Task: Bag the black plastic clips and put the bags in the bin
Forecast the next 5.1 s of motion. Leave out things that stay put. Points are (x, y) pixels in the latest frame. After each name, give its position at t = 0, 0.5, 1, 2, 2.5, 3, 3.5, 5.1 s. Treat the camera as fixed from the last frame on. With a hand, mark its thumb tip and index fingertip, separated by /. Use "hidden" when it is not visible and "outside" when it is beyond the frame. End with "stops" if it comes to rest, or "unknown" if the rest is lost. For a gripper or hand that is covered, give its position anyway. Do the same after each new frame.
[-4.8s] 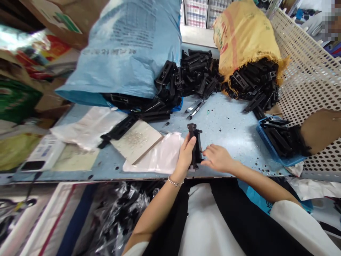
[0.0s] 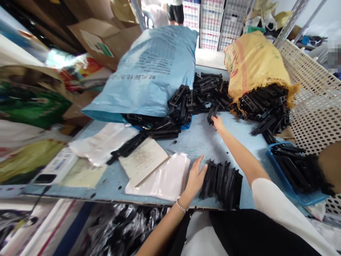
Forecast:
black plastic clip: (212, 114) (207, 161) (207, 173) (227, 165) (300, 167) hidden hidden hidden
black plastic clip: hidden hidden hidden hidden hidden (181, 95) (216, 145) (201, 177)
left hand: (207, 164)/(205, 156) (210, 160)/(209, 159) (211, 167)/(209, 164) (230, 163)/(230, 160) (226, 168)/(224, 159) (184, 102)/(175, 91) (214, 157)/(211, 148) (207, 166)/(207, 169)
right hand: (206, 116)/(206, 119) (217, 149)/(216, 151) (216, 162)/(215, 158) (226, 173)/(229, 171) (301, 172)/(311, 177) (271, 149)/(271, 152) (224, 139)/(220, 138) (203, 203)/(209, 197)

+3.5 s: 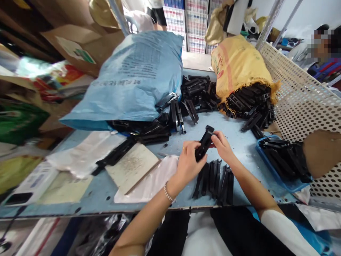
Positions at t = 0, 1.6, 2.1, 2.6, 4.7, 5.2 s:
black plastic clip: (205, 143) (192, 176) (191, 175) (194, 173) hidden hidden
black plastic clips: hidden (201, 126) (201, 126) (202, 123) (195, 202) (186, 197)
left hand: (204, 155)/(200, 146) (197, 164)/(198, 168) (196, 164)/(197, 167) (192, 165)/(192, 159) (200, 176)/(201, 182) (191, 175)/(197, 172)
right hand: (212, 137)/(209, 137) (194, 200)/(202, 195) (194, 197)/(202, 195) (206, 134)/(202, 133) (199, 207)/(204, 204) (195, 205)/(201, 205)

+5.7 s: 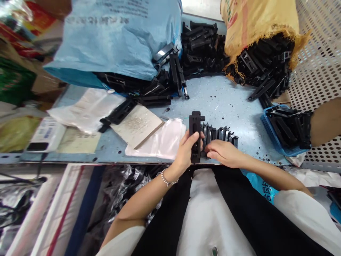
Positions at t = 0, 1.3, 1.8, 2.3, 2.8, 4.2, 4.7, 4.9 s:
black plastic clips: (196, 137) (169, 120) (154, 113) (158, 110) (158, 114) hidden hidden hidden
black plastic clips: hidden (195, 131) (195, 131) (195, 131) (195, 131) (199, 137) (177, 107) (163, 115)
small clear plastic bag: hidden (170, 138) (168, 141) (166, 140) (163, 139) hidden hidden hidden
small clear plastic bag: hidden hidden hidden hidden hidden (171, 136) (169, 137) (164, 139)
left hand: (194, 131)/(197, 134) (170, 137)/(165, 142) (170, 137)/(165, 141) (167, 139)/(155, 139) (150, 142)/(158, 142) (164, 146)/(165, 143) (164, 135)/(165, 138) (156, 139)/(162, 139)
right hand: (208, 150)/(210, 155) (188, 132)/(188, 131) (174, 118)/(171, 124) (177, 114)/(173, 121) (174, 119)/(173, 125) (202, 124)/(194, 128) (178, 124)/(177, 121) (170, 127)/(171, 124)

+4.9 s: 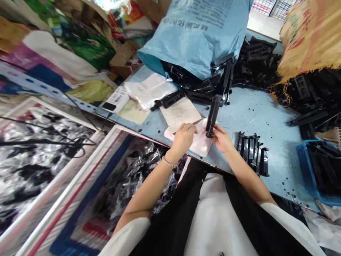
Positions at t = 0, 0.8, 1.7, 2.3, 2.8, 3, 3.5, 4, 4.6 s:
black plastic clips: (214, 116) (214, 149) hidden hidden hidden hidden hidden hidden hidden
black plastic clips: (242, 146) (242, 146) (241, 148) (228, 127) (215, 145) (219, 144) (226, 156) (197, 162) (106, 172)
small clear plastic bag: hidden hidden (200, 136) (206, 133) (203, 137) (206, 138) (214, 145) (190, 151) (106, 173)
left hand: (192, 133)/(197, 134) (199, 143)/(211, 133) (182, 141)/(182, 140) (201, 136)/(202, 136) (197, 138)/(206, 130) (201, 147)/(210, 138) (209, 157)/(222, 148) (186, 168)/(193, 162) (101, 167)/(105, 166)
right hand: (211, 127)/(211, 125) (216, 157)/(212, 158) (241, 152)/(246, 150) (226, 131)/(219, 132) (217, 151)/(216, 154) (218, 149)/(216, 151) (223, 157)/(221, 163) (211, 166)/(204, 158) (252, 144)/(242, 140)

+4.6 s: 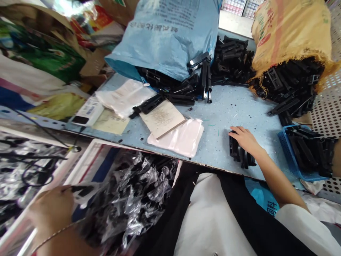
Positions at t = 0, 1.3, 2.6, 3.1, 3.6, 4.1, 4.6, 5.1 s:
black plastic clips: (251, 158) (251, 158) (250, 153) (237, 143) (193, 118) (192, 128) (190, 138) (127, 171)
black plastic clips: (235, 146) (201, 118) (124, 168) hidden hidden hidden hidden hidden
small clear plastic bag: (185, 137) (185, 136) (123, 168) hidden hidden hidden hidden hidden
small clear plastic bag: hidden hidden (186, 137) (192, 133) (188, 135) (189, 134) (195, 133) (134, 171)
left hand: (78, 186)/(83, 185) (172, 134)/(180, 135) (126, 164)/(123, 166) (190, 137)/(191, 139) (185, 135)/(187, 136) (175, 133)/(183, 129) (191, 152)/(202, 141) (135, 171)/(142, 163)
right hand: (238, 136)/(229, 135) (201, 129)/(201, 131) (250, 148)/(253, 146) (242, 149)/(242, 150) (201, 125)/(201, 129) unknown

